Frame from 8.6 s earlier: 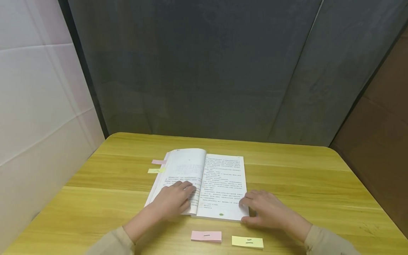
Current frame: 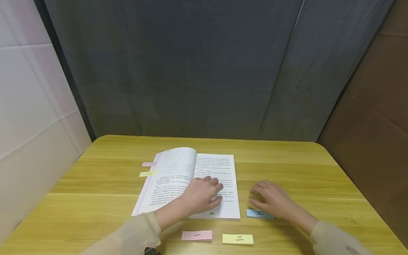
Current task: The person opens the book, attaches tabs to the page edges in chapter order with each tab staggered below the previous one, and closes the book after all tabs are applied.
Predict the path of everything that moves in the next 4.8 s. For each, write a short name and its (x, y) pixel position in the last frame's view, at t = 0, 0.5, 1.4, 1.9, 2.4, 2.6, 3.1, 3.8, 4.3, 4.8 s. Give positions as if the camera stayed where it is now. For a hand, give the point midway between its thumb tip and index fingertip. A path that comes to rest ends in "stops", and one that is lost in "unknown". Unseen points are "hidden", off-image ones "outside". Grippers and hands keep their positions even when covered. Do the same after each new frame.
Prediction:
blue sticky note pad: (259, 213) (259, 213) (259, 213) (261, 213) (261, 209) (259, 206) (250, 197) (238, 196) (234, 197) (233, 199)
left hand: (211, 192) (226, 199) (235, 211) (239, 211) (237, 207) (235, 205) (229, 198) (218, 197) (214, 198) (214, 200)
right hand: (240, 196) (248, 203) (252, 213) (253, 214) (254, 211) (253, 207) (246, 199) (235, 195) stops

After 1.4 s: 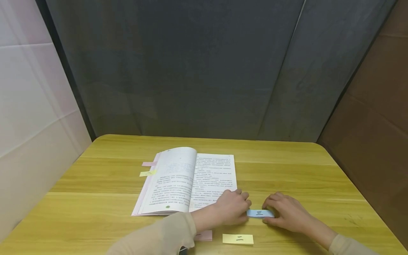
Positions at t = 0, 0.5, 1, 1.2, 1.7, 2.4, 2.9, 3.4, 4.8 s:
blue sticky note pad: (260, 213) (261, 213) (261, 209) (259, 206) (250, 197) (238, 196) (234, 197) (233, 199) (229, 202)
left hand: (235, 211) (239, 211) (237, 207) (235, 205) (229, 198) (218, 197) (214, 198) (214, 199) (216, 201)
right hand: (253, 213) (253, 214) (254, 211) (253, 207) (246, 199) (235, 195) (231, 197) (233, 195) (231, 203)

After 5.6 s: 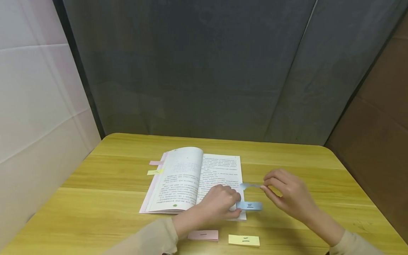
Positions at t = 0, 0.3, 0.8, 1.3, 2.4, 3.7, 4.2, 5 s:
blue sticky note pad: (249, 206) (264, 216) (275, 228) (276, 231) stops
single blue sticky tab: (252, 186) (255, 182) (255, 182) (253, 183) (248, 184) (248, 195) stops
left hand: (228, 206) (241, 214) (252, 224) (253, 226) (221, 195) (231, 204) stops
right hand: (253, 187) (257, 183) (257, 183) (254, 183) (248, 183) (245, 193) (247, 194) (251, 196)

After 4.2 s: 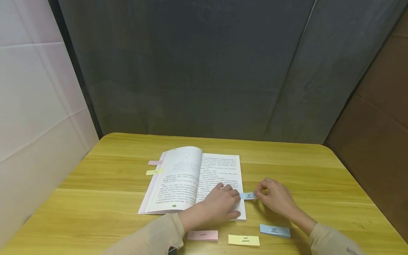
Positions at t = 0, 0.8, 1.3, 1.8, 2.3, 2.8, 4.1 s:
left hand: (230, 205) (233, 204) (230, 204) (228, 205) (206, 198) (179, 205) (153, 192)
right hand: (247, 193) (250, 195) (251, 195) (251, 196) (246, 188) (233, 196) (228, 208)

